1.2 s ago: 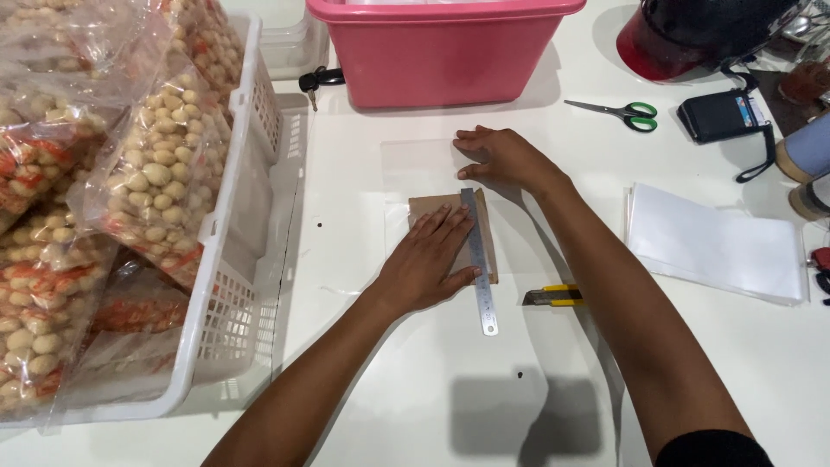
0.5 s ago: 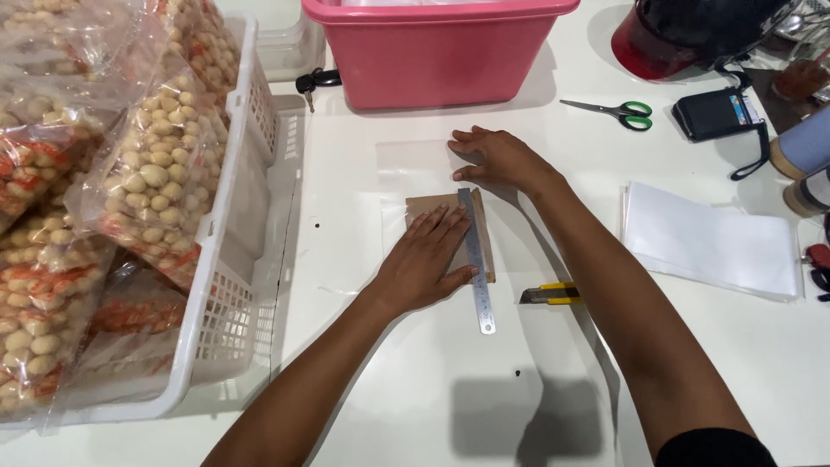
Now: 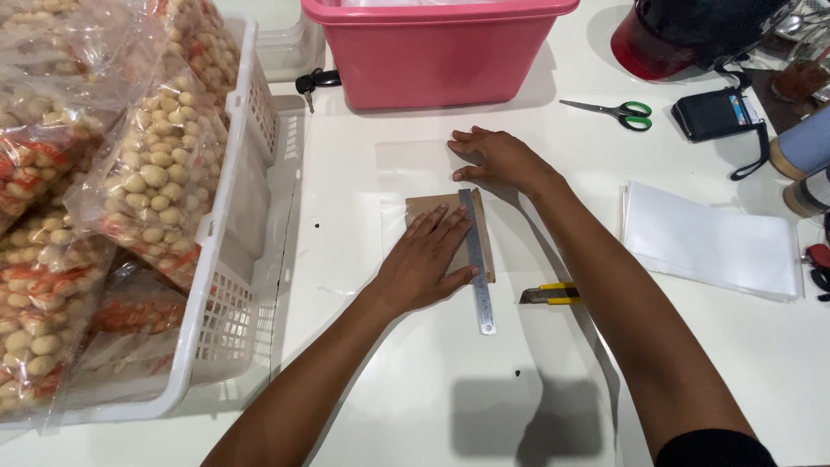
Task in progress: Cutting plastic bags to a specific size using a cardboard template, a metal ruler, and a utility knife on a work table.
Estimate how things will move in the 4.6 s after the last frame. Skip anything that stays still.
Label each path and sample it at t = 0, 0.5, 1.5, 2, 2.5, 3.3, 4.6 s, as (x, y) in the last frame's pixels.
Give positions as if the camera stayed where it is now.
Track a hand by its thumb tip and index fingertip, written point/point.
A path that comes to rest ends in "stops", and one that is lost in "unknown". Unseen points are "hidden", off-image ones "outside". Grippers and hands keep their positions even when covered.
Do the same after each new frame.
yellow utility knife: (554, 294) (554, 294) (591, 280) (513, 217) (495, 224) (498, 229) (523, 298)
left hand: (477, 270)/(469, 222) (477, 270)/(468, 223) (481, 277)/(470, 223) (481, 279)/(473, 223) (482, 281)/(473, 222) (482, 285)/(473, 223) (485, 287)/(472, 223)
right hand: (451, 178)/(450, 147) (452, 179)/(450, 147) (578, 296)/(583, 262) (518, 240)/(512, 200) (498, 241)/(493, 216) (497, 234)/(499, 210) (538, 314)/(530, 294)

